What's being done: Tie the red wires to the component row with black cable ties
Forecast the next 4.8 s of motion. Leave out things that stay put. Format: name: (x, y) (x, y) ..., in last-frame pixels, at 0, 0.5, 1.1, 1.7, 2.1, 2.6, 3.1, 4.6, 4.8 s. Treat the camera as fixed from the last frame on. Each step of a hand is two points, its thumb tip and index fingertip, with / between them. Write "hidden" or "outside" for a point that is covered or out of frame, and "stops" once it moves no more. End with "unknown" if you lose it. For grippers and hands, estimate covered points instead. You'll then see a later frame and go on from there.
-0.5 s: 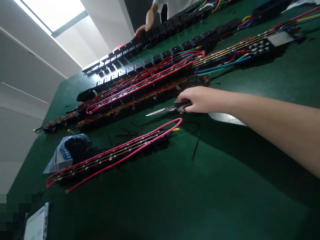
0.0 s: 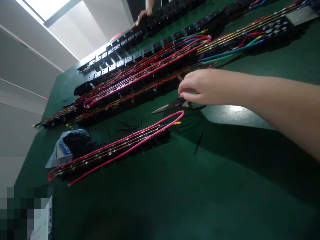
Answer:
black component row with looped red wire: (116, 151) (116, 146) (121, 149) (123, 148) (125, 146) (134, 144) (133, 145) (136, 146) (137, 147)
right hand: (180, 97)/(180, 99) (164, 125)/(160, 122) (162, 121)/(165, 126) (166, 130)/(165, 126) (168, 127)/(175, 126) (179, 120)/(188, 120) (167, 127)/(171, 120) (191, 125)/(196, 122) unknown

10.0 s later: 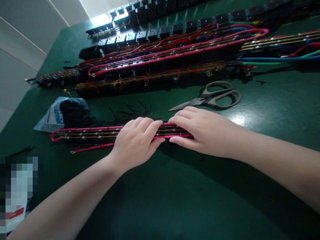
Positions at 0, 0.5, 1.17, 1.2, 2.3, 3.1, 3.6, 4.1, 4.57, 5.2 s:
left hand: (166, 136)/(161, 124) (186, 179)/(190, 166) (176, 162)/(175, 165) (175, 161)/(174, 164) (176, 169)/(172, 167) (175, 157)/(175, 159) (170, 146)/(167, 152) (169, 149)/(165, 159) (164, 141)/(167, 131) (160, 133)/(159, 120)
right hand: (168, 137)/(170, 127) (169, 135)/(171, 127) (170, 133)/(170, 124) (170, 133)/(170, 124) (171, 133)/(171, 123) (171, 134)/(169, 120) (172, 147)/(173, 151) (171, 146)/(173, 149) (172, 143)/(174, 148) (172, 142)/(173, 146)

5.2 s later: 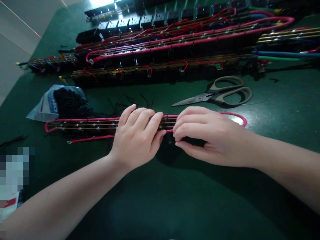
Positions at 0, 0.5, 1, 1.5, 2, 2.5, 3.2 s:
black component row with looped red wire: (139, 125) (139, 127) (140, 131) (141, 136) (141, 136) (139, 139) (140, 140)
black cable tie: (174, 141) (176, 140) (187, 131) (191, 114) (187, 116) (183, 123) (181, 126)
left hand: (162, 128)/(162, 115) (166, 129)/(160, 117) (168, 133)/(165, 120) (169, 137)/(166, 125) (172, 138)/(167, 125) (177, 148)/(167, 129) (180, 146)/(167, 132)
right hand: (176, 139)/(177, 144) (178, 139)/(179, 145) (184, 126)/(187, 130) (186, 115)/(189, 116) (182, 117)/(187, 117) (180, 123)/(182, 127) (179, 129)/(179, 121)

